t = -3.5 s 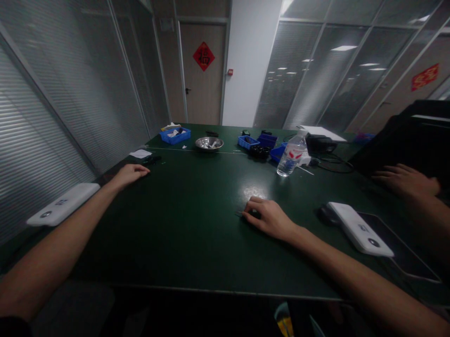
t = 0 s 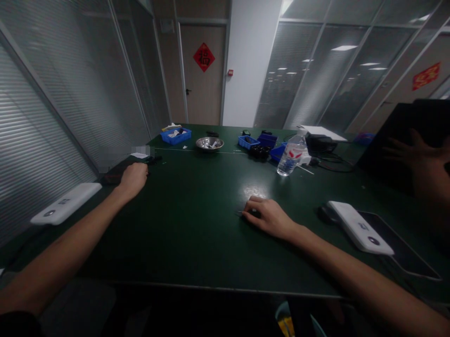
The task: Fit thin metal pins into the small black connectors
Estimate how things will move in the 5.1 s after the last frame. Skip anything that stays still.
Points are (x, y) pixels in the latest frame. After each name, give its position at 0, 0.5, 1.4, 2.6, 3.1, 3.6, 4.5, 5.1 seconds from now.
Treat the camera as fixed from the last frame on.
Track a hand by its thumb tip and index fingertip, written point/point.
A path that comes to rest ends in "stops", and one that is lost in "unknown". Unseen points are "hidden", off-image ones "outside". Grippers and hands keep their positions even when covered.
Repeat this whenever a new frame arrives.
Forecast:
small black connector: hidden (150, 168) (222, 215) (224, 212) (225, 211) (227, 213) (227, 218) (230, 222)
left hand: (147, 173)/(147, 176) (151, 174)/(152, 176) (229, 217)/(231, 216) (232, 219)/(234, 214) (232, 218)/(237, 210) (231, 217)/(238, 210) (233, 223)/(241, 217) (234, 229)/(243, 223)
right hand: (246, 215)/(246, 215) (246, 214)/(246, 215) (246, 217)/(245, 216) (245, 218)/(242, 217) (243, 216)/(242, 218) (242, 215)/(241, 219) (241, 222)/(240, 223) (239, 225)/(238, 220)

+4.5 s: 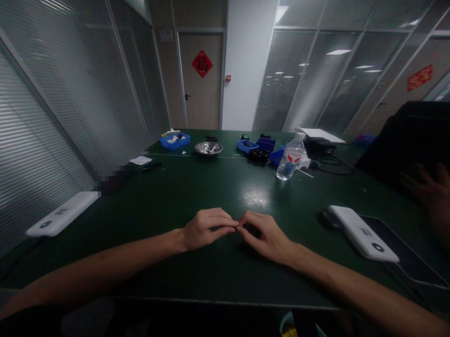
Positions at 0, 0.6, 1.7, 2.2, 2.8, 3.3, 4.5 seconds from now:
small black connector: (226, 227) (229, 232) (229, 225) (224, 222) (221, 219) (228, 219) (150, 178)
thin metal pin tool: (237, 227) hidden hidden (242, 215) (243, 212) hidden hidden
left hand: (232, 233)/(240, 226) (233, 238)/(242, 232) (235, 231)/(243, 228) (230, 227)/(233, 225) (228, 223)/(231, 220) (228, 222)/(236, 219) (153, 179)/(156, 179)
right hand: (240, 231)/(239, 232) (239, 235)/(237, 229) (246, 228)/(240, 222) (250, 220)/(248, 218) (252, 216)/(243, 208) stops

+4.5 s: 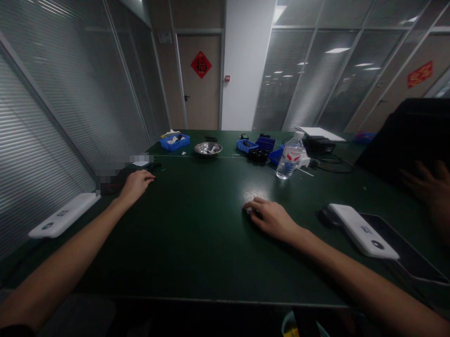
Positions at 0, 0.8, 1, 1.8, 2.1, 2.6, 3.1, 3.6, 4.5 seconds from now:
small black connector: hidden hidden hidden hidden hidden hidden hidden (151, 178) (232, 224)

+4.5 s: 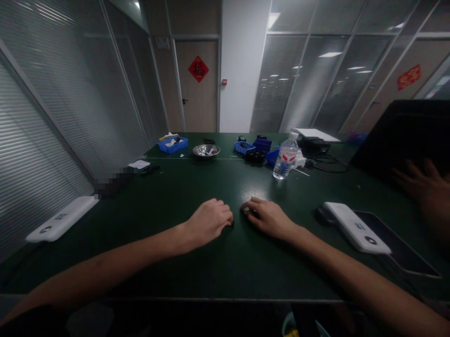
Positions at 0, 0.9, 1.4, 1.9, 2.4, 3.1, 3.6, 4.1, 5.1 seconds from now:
small black connector: (229, 223) (227, 218) (227, 218) (227, 217) (218, 211) (222, 212) (223, 216) (224, 217) (228, 217)
left hand: (231, 223)/(232, 224) (234, 224)/(234, 218) (233, 224)/(233, 218) (232, 223)/(232, 218) (224, 216)/(224, 212) (224, 215)/(230, 207) (226, 220)/(233, 212) (228, 221)/(234, 217) (229, 223)/(236, 217)
right hand: (249, 214)/(243, 210) (245, 213)/(240, 208) (241, 179)/(241, 176) (252, 165)/(252, 165) (235, 217)/(233, 219) (236, 214)/(236, 216) (234, 218)/(236, 221) (234, 220)/(234, 221) (242, 216)/(241, 216)

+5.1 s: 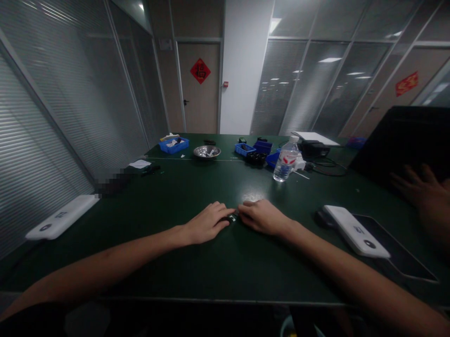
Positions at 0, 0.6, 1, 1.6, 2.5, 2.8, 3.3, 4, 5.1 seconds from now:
small black connector: (229, 218) (229, 221) (175, 189) (148, 181) hidden hidden hidden hidden hidden
left hand: (230, 225)/(237, 218) (230, 226)/(237, 225) (179, 192)/(182, 187) (152, 181)/(156, 180) (151, 181)/(156, 179) (151, 181)/(156, 179) (151, 181)/(156, 181) (150, 181)/(152, 181) (150, 182)/(152, 183)
right hand: (243, 218)/(242, 218) (246, 210)/(248, 211) stops

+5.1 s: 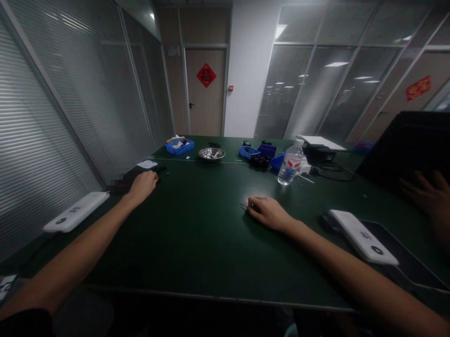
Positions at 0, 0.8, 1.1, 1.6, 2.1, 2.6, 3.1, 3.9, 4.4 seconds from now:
small black connector: (156, 179) (214, 215) (223, 220) (222, 217) (222, 219) (224, 220) (225, 224) (227, 220) (229, 221)
thin metal pin tool: (245, 207) (239, 214) (238, 219) (235, 219) stops
left hand: (158, 181)/(159, 182) (216, 218)/(217, 216) (229, 228)/(231, 220) (226, 224)/(230, 215) (228, 227)/(231, 222) (227, 225)/(235, 217) stops
right hand: (249, 210)/(251, 211) (243, 217)/(244, 217) (241, 222)/(243, 222) (240, 223)/(243, 221) (238, 226)/(239, 226) (237, 223)/(238, 226) (237, 226)/(237, 229) (236, 221)/(238, 228) (239, 225)/(238, 228)

